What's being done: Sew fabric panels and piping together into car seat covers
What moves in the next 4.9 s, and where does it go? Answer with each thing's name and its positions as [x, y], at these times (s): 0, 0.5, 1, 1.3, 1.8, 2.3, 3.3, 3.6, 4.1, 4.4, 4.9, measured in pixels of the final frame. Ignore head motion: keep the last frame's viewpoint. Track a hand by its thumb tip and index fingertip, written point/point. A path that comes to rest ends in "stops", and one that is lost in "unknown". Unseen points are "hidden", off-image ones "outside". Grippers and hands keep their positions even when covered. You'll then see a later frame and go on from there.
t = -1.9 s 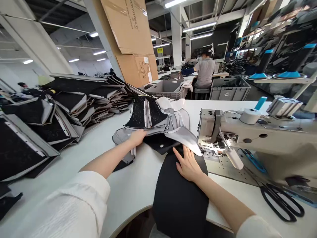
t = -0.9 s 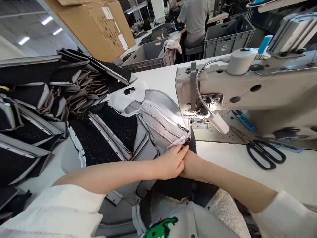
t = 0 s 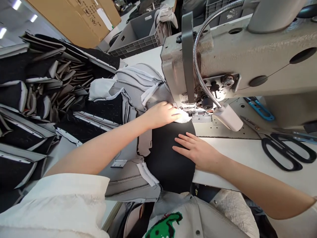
grey and black seat cover assembly: [121, 126] [121, 128] [124, 129] [126, 130] [124, 130] [114, 139] [102, 160] [117, 151] [114, 150] [111, 147] [115, 148]
rounded black fabric panel: [172, 155] [174, 160] [171, 164] [160, 159] [161, 157] [164, 155] [170, 154] [167, 148] [171, 154] [174, 163] [171, 172]
left hand: [172, 115]/[178, 116] [174, 122]/[183, 122] [177, 127]/[185, 122] [176, 127]/[186, 123] [185, 123]/[190, 122] [163, 132]/[178, 127] [148, 149]/[160, 135] [157, 131]/[163, 118] [151, 123]/[161, 118] [164, 141]/[169, 139] [179, 156]/[181, 149]
right hand: [192, 161]/[174, 149] [196, 157]/[178, 149] [188, 163]/[171, 158] [169, 154]/[160, 147] [175, 146]/[164, 142] [178, 149]/[165, 142] [175, 150]/[165, 144] [177, 154]/[163, 147] [190, 162]/[173, 160] [190, 134]/[194, 142] [168, 134]/[162, 134]

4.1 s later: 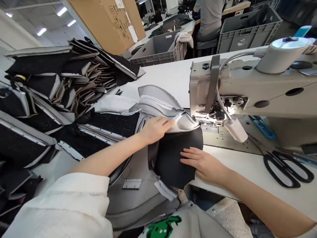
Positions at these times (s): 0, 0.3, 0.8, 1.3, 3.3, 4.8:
grey and black seat cover assembly: [131, 142] [132, 138] [133, 141] [140, 143] [150, 139] [155, 141]
rounded black fabric panel: [178, 155] [182, 163] [179, 171] [177, 169] [188, 140] [185, 146]
left hand: [166, 124]/[174, 122] [176, 141]/[180, 141] [186, 159]/[188, 152] [184, 155]/[192, 142] [177, 138]/[190, 131] [190, 134]/[195, 134]
right hand: [196, 166]/[180, 161] [200, 139]/[202, 147] [181, 136]/[175, 135] [182, 174]/[180, 165] [179, 163]/[172, 167] [182, 148]/[183, 148]

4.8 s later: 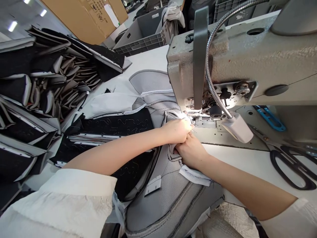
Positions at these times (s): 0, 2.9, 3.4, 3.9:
grey and black seat cover assembly: [144, 145] [95, 223] [73, 129] [118, 135]
rounded black fabric panel: [178, 147] hidden hidden [178, 176]
left hand: [184, 132]/[190, 131] [59, 200]/[39, 220] [121, 94]/[114, 95] [147, 141]/[146, 126]

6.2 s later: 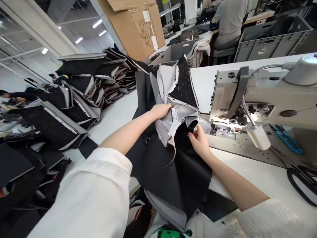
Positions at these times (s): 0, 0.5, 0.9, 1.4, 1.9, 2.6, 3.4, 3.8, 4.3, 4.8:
grey and black seat cover assembly: [166, 126] [161, 127] [162, 124] [158, 119] [158, 115] [156, 119] [162, 124] [168, 115] [174, 116] [176, 118]
rounded black fabric panel: [193, 173] [189, 181] [188, 179] [187, 173] [190, 173] [186, 173] [192, 169] [191, 149] [193, 158] [197, 163]
left hand: [169, 110]/[170, 110] [171, 144]/[169, 126] [169, 141]/[168, 123] [156, 134]/[156, 128] [148, 117]/[148, 121] [155, 123]/[163, 118] [192, 136]/[197, 135] [195, 122]/[200, 122] [200, 130]/[204, 129] [205, 137]/[209, 138]
right hand: [190, 133]/[192, 125] [174, 151]/[169, 136] [181, 141]/[176, 132] [175, 127]/[174, 112] [178, 125]/[174, 125] [180, 138]/[172, 131] [196, 137]/[194, 133] [195, 160]/[186, 152] [204, 145]/[194, 141] [217, 147]/[208, 140]

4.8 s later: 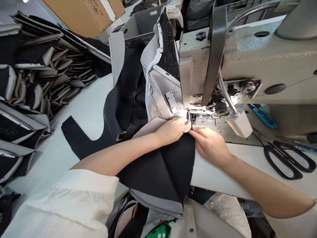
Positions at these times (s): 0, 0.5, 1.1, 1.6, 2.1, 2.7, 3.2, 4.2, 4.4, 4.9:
left hand: [184, 129]/[188, 130] [186, 130]/[186, 129] [185, 127]/[187, 129] [182, 131]/[187, 129] [182, 131]/[186, 128] [186, 128]/[188, 126] [185, 128]/[187, 130] [186, 129]/[189, 127] [185, 128]/[189, 121] [185, 126]/[188, 126]
right hand: [197, 139]/[188, 132] [195, 132]/[189, 122] [194, 145]/[185, 142] [187, 122]/[189, 126] [193, 126]/[193, 127] [191, 147]/[183, 143] [204, 134]/[193, 126] [192, 121]/[191, 124] [194, 121]/[192, 124] [196, 123]/[195, 123]

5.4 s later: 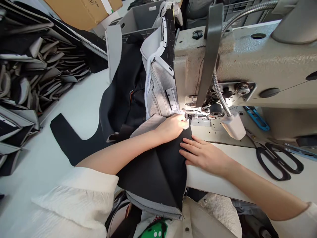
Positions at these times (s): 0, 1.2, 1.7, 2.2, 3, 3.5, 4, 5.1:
grey and black seat cover assembly: [143, 111] [145, 109] [146, 109] [146, 110] [144, 109] [146, 110] [147, 107] [148, 105]
rounded black fabric panel: [174, 162] [178, 163] [182, 161] [182, 160] [181, 163] [179, 166] [183, 165] [179, 147]
left hand: [180, 126]/[185, 129] [183, 125]/[187, 129] [188, 123]/[188, 125] [187, 122]/[188, 123] [185, 124]/[185, 123] [186, 124]/[189, 125] [188, 128]/[188, 125] [180, 140]/[187, 120]
right hand: [188, 160]/[180, 151] [193, 144]/[185, 141] [196, 140]/[187, 138] [197, 141]/[186, 136] [199, 147]/[185, 138] [198, 146]/[186, 139] [199, 149]/[186, 141] [159, 190]/[163, 172]

